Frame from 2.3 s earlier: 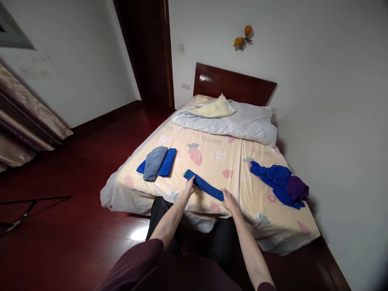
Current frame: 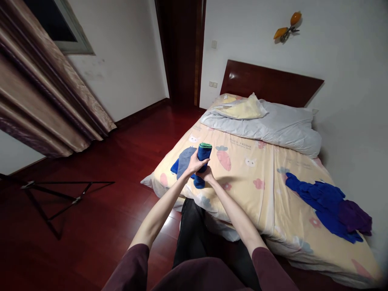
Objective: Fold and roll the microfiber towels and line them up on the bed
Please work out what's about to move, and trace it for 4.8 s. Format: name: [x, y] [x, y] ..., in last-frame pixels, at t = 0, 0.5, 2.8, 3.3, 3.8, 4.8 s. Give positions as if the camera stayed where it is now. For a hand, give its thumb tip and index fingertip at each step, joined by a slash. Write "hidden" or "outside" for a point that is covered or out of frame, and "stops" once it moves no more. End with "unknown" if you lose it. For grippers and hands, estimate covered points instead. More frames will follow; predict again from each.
royal blue microfiber towel: hidden hidden [330, 191] [273, 196] [258, 213] [250, 236]
left hand: [209, 159]/[205, 151] [203, 162]/[189, 150] unknown
right hand: [195, 173]/[199, 170] [198, 172]/[211, 162] [331, 191]/[334, 181] [266, 197]/[272, 183] [248, 218]/[252, 202] [299, 261]/[293, 254]

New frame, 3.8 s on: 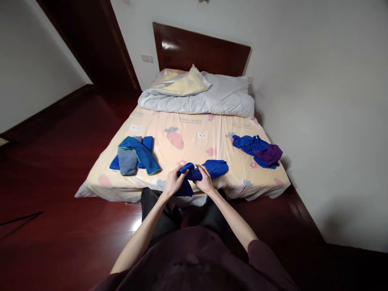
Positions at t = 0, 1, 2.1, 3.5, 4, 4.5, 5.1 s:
royal blue microfiber towel: [199, 172] [193, 192] [184, 195] [208, 165] [207, 153] [205, 165] [204, 165]
left hand: [187, 170]/[187, 170] [140, 191]/[149, 189] [90, 185]/[97, 182] [155, 145]/[154, 147] [154, 163]/[160, 159] [160, 185]/[163, 181] [149, 174]/[156, 171]
right hand: [194, 179]/[194, 166] [232, 192]/[229, 190] [256, 194]/[253, 195] [267, 151]/[267, 150] [257, 162]/[255, 159] [247, 180]/[244, 179] [243, 180]/[240, 179]

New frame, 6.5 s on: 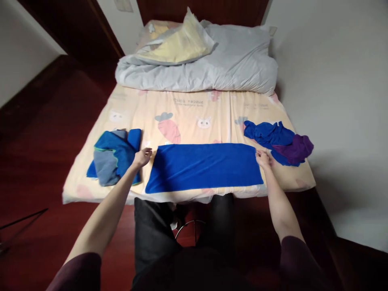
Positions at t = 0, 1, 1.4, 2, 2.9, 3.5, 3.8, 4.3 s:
royal blue microfiber towel: [205, 167] [199, 164] [195, 162] [199, 159] stops
left hand: [153, 152]/[154, 150] [153, 140]/[151, 141] unknown
right hand: [257, 154]/[255, 151] [246, 142]/[248, 141] [243, 138]/[244, 137] [223, 143]/[226, 136] [207, 162]/[207, 152] [233, 170]/[236, 160] [250, 175]/[254, 168] [220, 206]/[222, 196]

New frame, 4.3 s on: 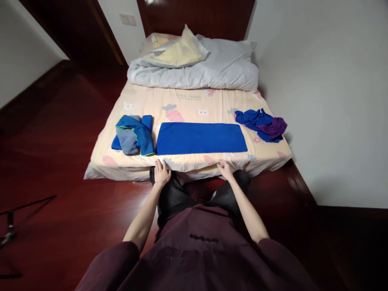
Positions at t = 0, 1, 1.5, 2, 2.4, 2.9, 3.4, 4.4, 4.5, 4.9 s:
royal blue microfiber towel: [201, 138] [201, 138] [201, 138] [202, 139] [202, 138] [204, 134] [207, 128] [231, 100] [230, 103] [214, 118]
left hand: [170, 169]/[162, 160] [187, 163]/[186, 164] [205, 132]/[206, 129] [205, 124]/[205, 124] [204, 123]/[205, 123] [205, 117]/[207, 117] [207, 101]/[208, 100] [203, 60]/[193, 58] [198, 67]/[189, 65] [174, 91]/[169, 89]
right hand: [220, 166]/[221, 161] [206, 150]/[206, 151] [206, 152]/[205, 154] [207, 153]/[205, 151] [207, 153]/[205, 151] [208, 152]/[207, 153] [224, 143]/[221, 148] [275, 88]/[278, 87] [275, 91]/[277, 90] [261, 103]/[264, 102]

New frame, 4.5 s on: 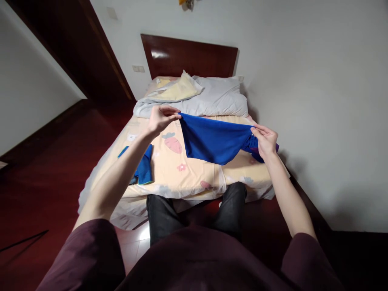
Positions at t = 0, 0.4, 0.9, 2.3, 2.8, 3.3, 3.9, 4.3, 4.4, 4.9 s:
royal blue microfiber towel: [213, 139] [200, 152] [188, 143] [192, 165] [191, 169] stops
left hand: [184, 117]/[179, 113] [165, 136]/[162, 133] [165, 126]/[161, 124] [174, 183]/[171, 183] [174, 189]/[169, 189] [176, 173]/[171, 174] [177, 155]/[174, 156] [176, 154]/[176, 153] stops
right hand: [250, 128]/[253, 126] [240, 138]/[244, 135] [214, 125]/[218, 124] unknown

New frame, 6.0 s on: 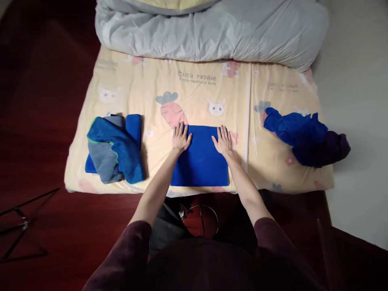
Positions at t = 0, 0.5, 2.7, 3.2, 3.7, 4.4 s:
royal blue microfiber towel: [200, 156] [200, 156] [201, 170] [201, 164] stops
left hand: [193, 135]/[188, 125] [187, 174]/[184, 161] [173, 196]/[174, 189] [175, 184]/[173, 182] [174, 183]/[173, 183] [172, 181]/[173, 182]
right hand: [213, 137]/[218, 128] [211, 167]/[215, 156] [227, 200]/[226, 194] [225, 185]/[226, 183] [226, 180]/[227, 178] [227, 181]/[227, 179]

